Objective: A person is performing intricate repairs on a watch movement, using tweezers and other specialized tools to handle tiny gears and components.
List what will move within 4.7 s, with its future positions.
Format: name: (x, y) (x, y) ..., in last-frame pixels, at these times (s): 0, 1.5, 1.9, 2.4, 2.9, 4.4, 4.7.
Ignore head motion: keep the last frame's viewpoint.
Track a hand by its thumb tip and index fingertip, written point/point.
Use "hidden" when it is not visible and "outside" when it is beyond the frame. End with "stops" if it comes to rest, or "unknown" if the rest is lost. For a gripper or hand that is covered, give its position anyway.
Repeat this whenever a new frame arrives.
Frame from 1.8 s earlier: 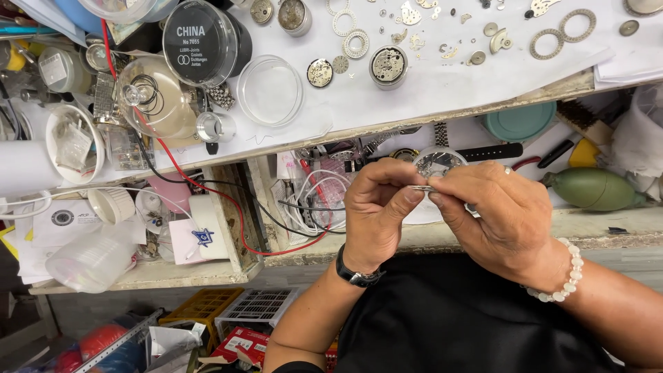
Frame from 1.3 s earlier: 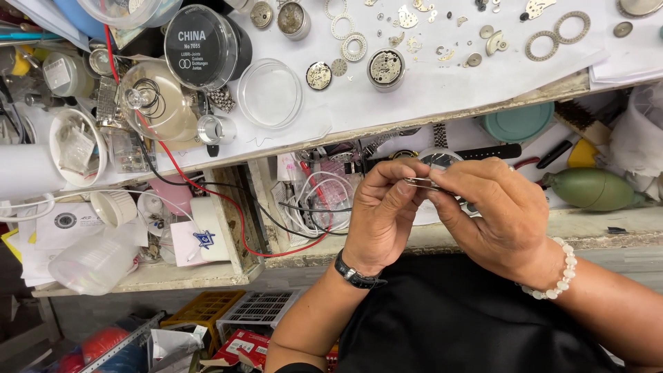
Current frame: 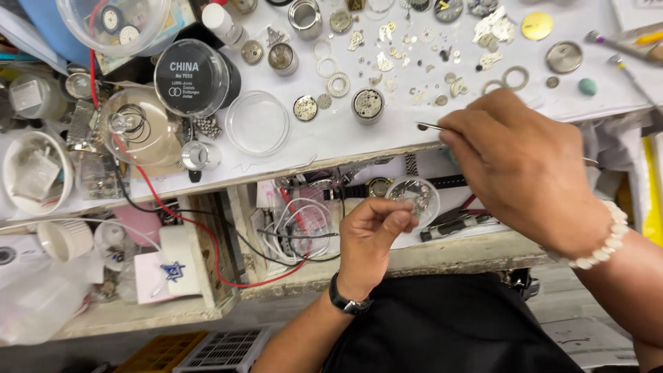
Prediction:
steel tweezers: (439, 127) (352, 210) (365, 189) (364, 184) (360, 178) stops
small round metal watch gear: (422, 126) (394, 121) (393, 115) (395, 113) (390, 111) stops
lump of green cleaning putty: (587, 87) (605, 102) (549, 107) (468, 114) (392, 110) (396, 105) (399, 102)
left hand: (406, 216)/(406, 209) (386, 184)/(368, 176) (381, 167)/(378, 167) (384, 161)/(379, 165) (377, 157)/(374, 165) (378, 158)/(373, 169) (379, 158)/(371, 170)
right hand: (446, 134)/(449, 126) (604, 111)/(619, 94) (591, 124)/(569, 141) (480, 128)/(484, 110) (411, 116)/(405, 108) (407, 114)/(409, 108) (413, 107)/(412, 102)

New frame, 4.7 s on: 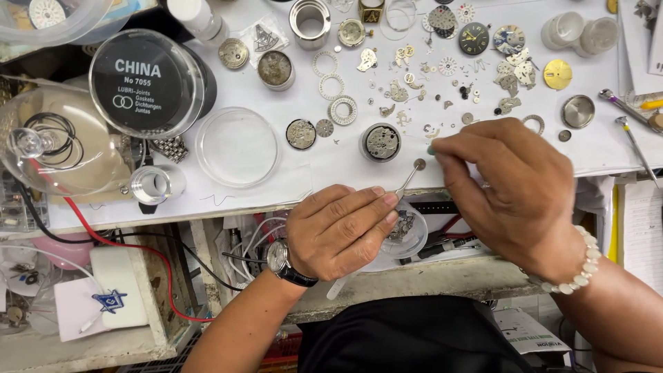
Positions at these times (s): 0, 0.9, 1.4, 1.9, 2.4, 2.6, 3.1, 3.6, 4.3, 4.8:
lump of green cleaning putty: (431, 150) (428, 151) (425, 163) (430, 162) hidden hidden hidden (435, 160) (441, 161) hidden
right hand: (437, 149)/(438, 145) (435, 151)/(437, 150) (441, 161)/(435, 158) (437, 164)/(438, 159) (432, 168)/(429, 166) (428, 168)/(432, 164) (437, 159)/(433, 154) (443, 160)/(443, 157) (448, 163)/(449, 156) (428, 170)/(427, 166)

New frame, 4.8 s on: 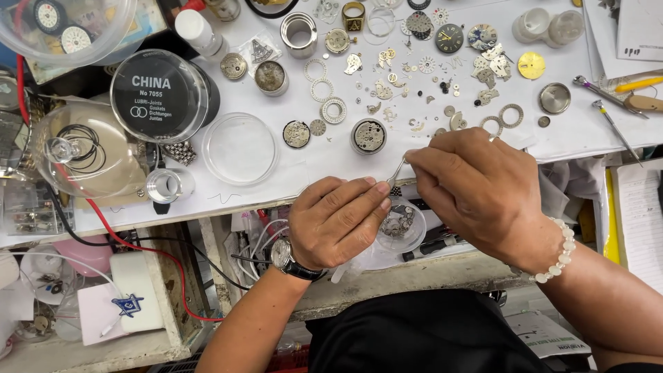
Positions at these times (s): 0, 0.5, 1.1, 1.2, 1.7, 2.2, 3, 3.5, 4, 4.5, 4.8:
steel tweezers: (370, 221) (369, 222) (362, 222) (360, 221) (354, 215) (356, 202) (365, 222) stops
lump of green cleaning putty: hidden hidden (413, 162) (409, 163) (409, 161) (448, 148) (460, 146) (467, 145) (399, 153) stops
left hand: (390, 194)/(385, 208) (390, 196)/(384, 209) (392, 198)/(383, 198) (391, 196)/(383, 195) (388, 190)/(377, 190) (389, 183)/(380, 181) (382, 197)/(383, 202) (378, 198)/(378, 203) (380, 196)/(372, 211) stops
right hand: (413, 159)/(411, 155) (420, 156)/(420, 152) (424, 157)/(418, 155) (422, 159)/(416, 157) (420, 159)/(415, 158) (458, 148)/(456, 146) (510, 162)/(492, 167) (471, 150)/(471, 131) (411, 155)/(410, 149) (411, 143)/(407, 144) (406, 153)/(405, 147)

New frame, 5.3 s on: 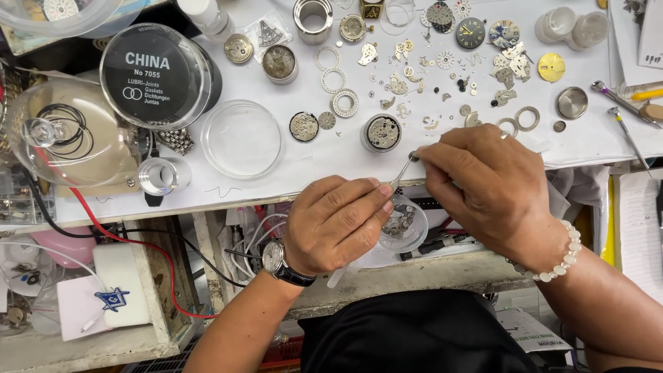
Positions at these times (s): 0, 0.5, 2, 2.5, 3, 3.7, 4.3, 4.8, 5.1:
lump of green cleaning putty: (415, 154) hidden hidden hidden hidden hidden (429, 159) (422, 160) hidden
right hand: (428, 152)/(426, 151) (419, 155)/(420, 149) (428, 159)/(426, 158) (428, 158)/(429, 156) (428, 157)/(424, 153) (434, 163)/(424, 162) (437, 158)/(435, 157) (429, 164)/(428, 160) (427, 173)/(424, 166)

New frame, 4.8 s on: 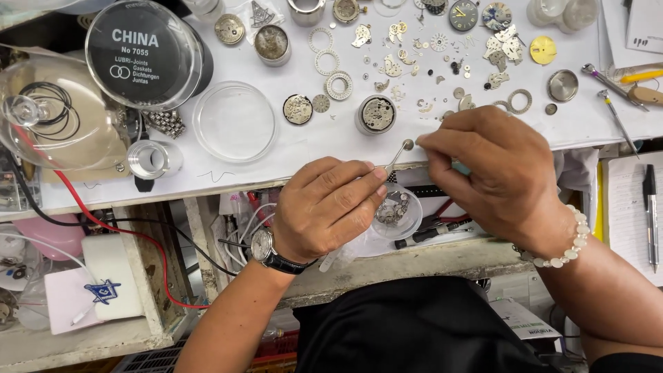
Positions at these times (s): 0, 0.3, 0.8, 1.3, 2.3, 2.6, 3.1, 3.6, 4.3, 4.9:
lump of green cleaning putty: (417, 142) hidden hidden hidden hidden hidden hidden (420, 142) (415, 147) (436, 144)
left hand: (386, 182)/(378, 196) (384, 183)/(377, 195) (384, 183)/(378, 195) (385, 181)/(379, 193) (386, 182)/(379, 194) (385, 182)/(381, 194) (385, 182)/(381, 194) (394, 186)/(388, 183) (391, 177)/(381, 179) (393, 175)/(382, 175)
right hand: (424, 146)/(423, 141) (422, 155)/(419, 147) (422, 152)/(418, 142) (429, 151)/(426, 144) (423, 150)/(418, 140) (424, 147)/(420, 138) (420, 156)/(418, 145) (436, 142)/(429, 141) (428, 147)/(420, 146) (446, 144)/(443, 144)

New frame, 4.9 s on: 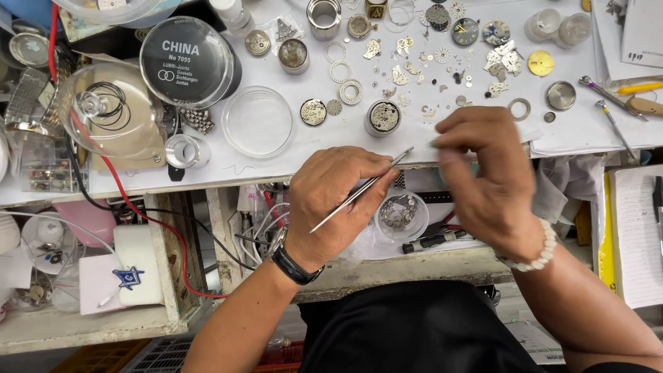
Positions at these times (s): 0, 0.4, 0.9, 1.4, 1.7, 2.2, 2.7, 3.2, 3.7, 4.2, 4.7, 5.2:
steel tweezers: (360, 191) (367, 187) (364, 192) (360, 193) (359, 192) (359, 191) (360, 191) (359, 191) (358, 193) (373, 196) (380, 201) (382, 194)
small round metal watch gear: (409, 149) (415, 146) (412, 146) (410, 146) (408, 146) (408, 145) (409, 146) (407, 146) (404, 154) (422, 139) stops
lump of green cleaning putty: (435, 143) (476, 159) (455, 144) (440, 143) (431, 143) (418, 143) (414, 145) (415, 144) (483, 137) (553, 130) (589, 115) (459, 137)
left hand: (394, 169)/(384, 168) (403, 168)/(391, 164) (396, 170)/(388, 167) (392, 169)/(385, 171) (391, 169)/(384, 171) (389, 170)/(382, 170) (389, 169)/(381, 169) (388, 169)/(381, 169) (390, 169)/(381, 169) (401, 174)/(392, 168) (405, 181)/(401, 178) (400, 171)/(398, 181)
right hand: (444, 144)/(441, 143) (460, 167)/(474, 145) (445, 150)/(452, 131) (474, 150)/(471, 169) (438, 154)/(448, 153) (424, 146)/(426, 139) (423, 146)/(420, 142) (419, 150)/(419, 144) (414, 153)/(414, 149) (556, 133)/(570, 128) (592, 125)/(599, 116) (466, 142)/(470, 133)

